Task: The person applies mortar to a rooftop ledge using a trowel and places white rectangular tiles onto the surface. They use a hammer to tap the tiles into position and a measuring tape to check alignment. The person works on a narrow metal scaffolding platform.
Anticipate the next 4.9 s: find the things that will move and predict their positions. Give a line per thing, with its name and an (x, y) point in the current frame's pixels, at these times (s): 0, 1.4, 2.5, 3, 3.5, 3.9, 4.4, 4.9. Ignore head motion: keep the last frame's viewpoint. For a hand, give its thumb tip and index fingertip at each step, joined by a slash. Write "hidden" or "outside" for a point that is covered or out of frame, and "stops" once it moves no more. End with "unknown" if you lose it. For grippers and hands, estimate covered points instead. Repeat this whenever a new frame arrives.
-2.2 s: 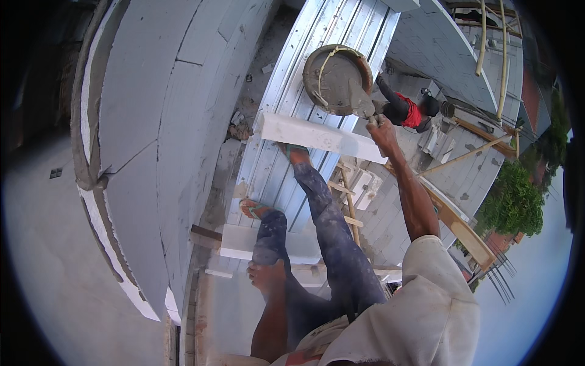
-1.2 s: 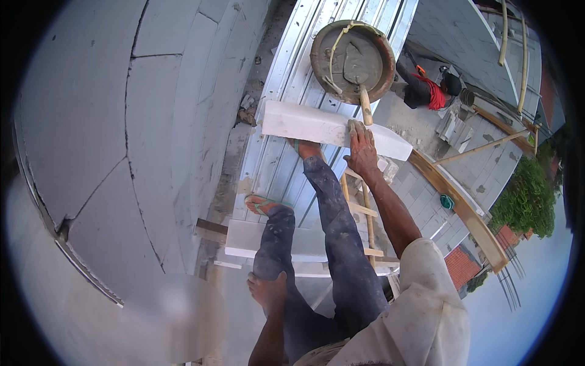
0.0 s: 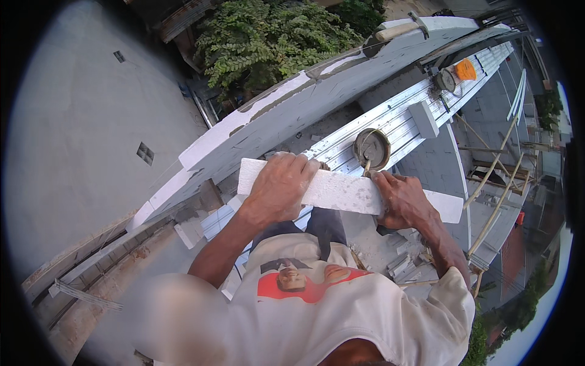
white rectangular block: (347, 192) (310, 58) (316, 59) (293, 72) (303, 70) (311, 61) stops
claw hammer with wooden handle: (402, 30) (402, 30) (402, 30) (402, 30) (402, 30) (404, 31) (426, 37) (411, 39)
left hand: (297, 194)/(314, 163) (248, 117)/(228, 83) (262, 107)/(245, 74) (267, 105)/(251, 71) (268, 111)/(251, 72) (282, 99)/(263, 59) (293, 70)/(275, 55) (295, 69)/(284, 53)
right hand: (384, 214)/(375, 176) (309, 77)/(281, 63) (320, 73)/(296, 58) (325, 72)/(293, 52) (333, 35)/(330, 9) (394, 24)/(418, 27) (417, 36)/(418, 39) (415, 66)/(418, 55)

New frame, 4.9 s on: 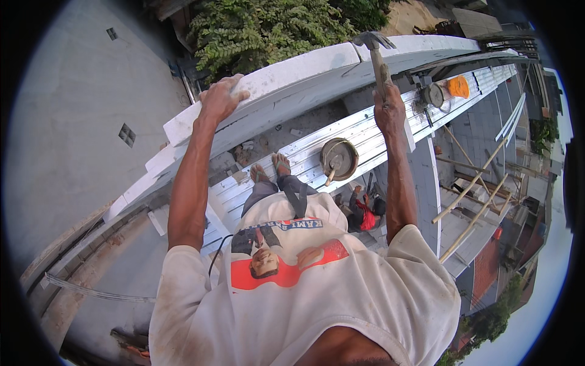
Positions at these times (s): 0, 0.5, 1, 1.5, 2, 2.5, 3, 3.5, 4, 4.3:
white rectangular block: (270, 82) (257, 88) (241, 95) (233, 95) (231, 98) (239, 91) (246, 84) (241, 89) (245, 89) (249, 95)
claw hammer with wooden handle: (378, 62) (369, 69) (319, 51) (234, 67) (219, 81) (175, 119) (139, 161) (168, 147) (145, 139) (189, 67)
left hand: (246, 94)/(239, 75) (251, 94)/(242, 76) (257, 89)/(250, 78) (254, 90)/(251, 78) (250, 84)/(249, 79) (254, 78)/(255, 74) (255, 79)/(253, 72) (251, 72)/(241, 58) (259, 78)/(256, 69) (253, 86)/(247, 78)
right hand: (375, 93)/(382, 82) (372, 101)/(378, 86) (331, 83)/(338, 69) (243, 63)/(238, 58) (231, 77)/(225, 74) (127, 108)/(114, 106) (150, 139)/(150, 135) (167, 132)/(161, 140) (151, 117)/(159, 111) (213, 96)/(210, 63)

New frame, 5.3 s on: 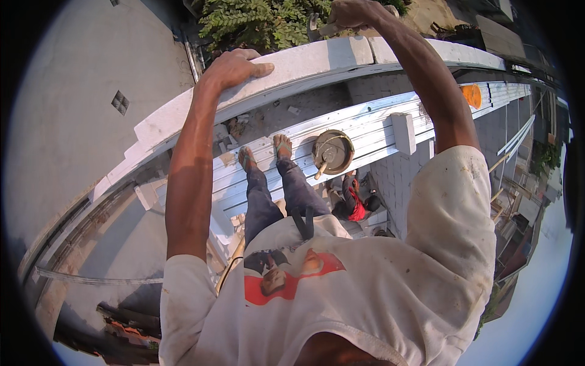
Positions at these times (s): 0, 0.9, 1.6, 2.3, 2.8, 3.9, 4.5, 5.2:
white rectangular block: (285, 67) (292, 65) (290, 66) (288, 68) (297, 66) (266, 81) (252, 72) (233, 75)
claw hammer with wooden handle: (327, 29) (374, 5) (383, 71) (408, 68) (381, 2) (322, 33) (354, 22) outside
left hand: (274, 70)/(257, 56) (278, 78)/(261, 60) (278, 79)/(263, 58) (279, 79)/(265, 59) (281, 80)/(267, 61) (288, 79)/(269, 65) (284, 69)/(272, 68) (261, 60)/(247, 64)
right hand: (343, 20)/(346, 19) (367, 13)/outside (389, 106)/(399, 88) (397, 103)/(406, 84) (379, 7)/outside (343, 29)/(337, 19) (345, 55)/(349, 49) (244, 15)/(250, 4)

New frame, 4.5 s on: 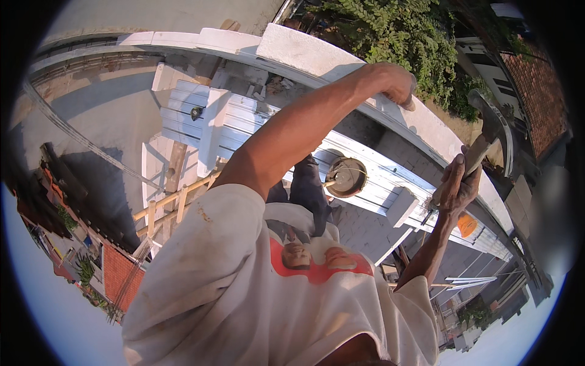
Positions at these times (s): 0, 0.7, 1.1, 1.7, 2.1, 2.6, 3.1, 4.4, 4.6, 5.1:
white rectangular block: (379, 82) (366, 70) (357, 63) (355, 63) (369, 67) (363, 65) (383, 90) (306, 59) stops
claw hammer with wooden handle: (482, 145) (466, 59) (407, 56) outside (275, 22) (427, 137) (389, 198) (436, 119) (441, 128) (441, 128)
left hand: (411, 113)/(399, 98) (407, 92)/(390, 77) (396, 81)/(371, 63) (386, 84)/(374, 77) (408, 90)/(386, 77) (387, 83)/(369, 65) (360, 77)/(359, 45) (238, 164)/(244, 165) (211, 156)/(211, 162) (188, 139)/(187, 139)
right hand: (461, 157)/(462, 152) (462, 82)/(462, 72) (395, 59)/(394, 51) outside (295, 20)/(278, 5) (379, 150)/(389, 139) (382, 212)/(386, 207) (441, 136)/(450, 125) (356, 154)/(363, 158) (279, 186)/(281, 185)

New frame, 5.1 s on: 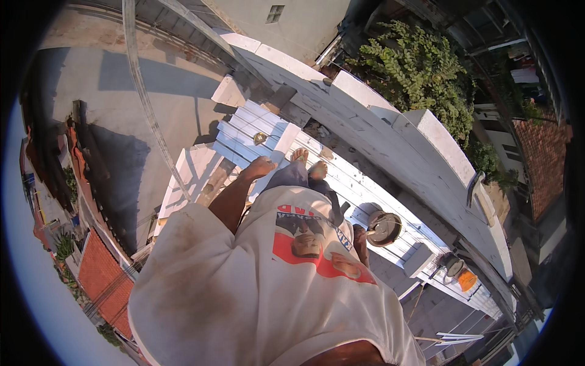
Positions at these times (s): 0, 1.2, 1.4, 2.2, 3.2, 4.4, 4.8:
mortar trowel with wooden handle: (375, 231) (375, 231) (375, 231) (375, 231) (375, 231) (322, 194) (316, 207)
round mortar bucket with rope handle: (384, 229) (384, 229) (384, 229) (384, 229) (361, 208) (332, 191) (332, 191)
left hand: (276, 164)/(269, 163) (244, 134)/(236, 139) (235, 138)/(229, 134) (226, 158)/(218, 129) (231, 159)/(223, 134) (237, 147)/(231, 130) (237, 147)/(230, 132)
right hand: (349, 228)/(350, 227) (292, 185)/(302, 195) (274, 185)/(285, 199) (373, 226)/(367, 221) (344, 201)/(342, 198) (311, 196)/(309, 200) (303, 204)/(299, 206)

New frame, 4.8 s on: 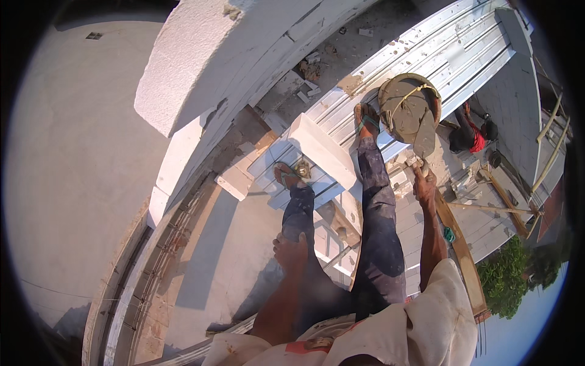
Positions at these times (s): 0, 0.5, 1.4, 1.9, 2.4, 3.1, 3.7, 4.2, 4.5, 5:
mortar trowel with wooden handle: (424, 142) (234, 147) (193, 207) (180, 169) (277, 179) (416, 124) (343, 162) (178, 190) (192, 148) (169, 168)
left hand: (303, 235)/(280, 235) (301, 238)/(284, 239) (294, 236)/(281, 235) (298, 238)/(286, 238) (297, 232)/(282, 231) (295, 224)/(275, 220) (298, 230)/(281, 228) (298, 236)/(286, 235) (297, 236)/(286, 235) (295, 240)/(283, 238)
right hand: (414, 165)/(414, 168) (265, 174)/(275, 173) (224, 207)/(236, 196) (208, 177)/(211, 167) (300, 195)/(306, 181) (402, 128)/(406, 132) (356, 188)/(359, 186) (219, 194)/(207, 181) (224, 162)/(207, 147) (207, 174)/(200, 162)

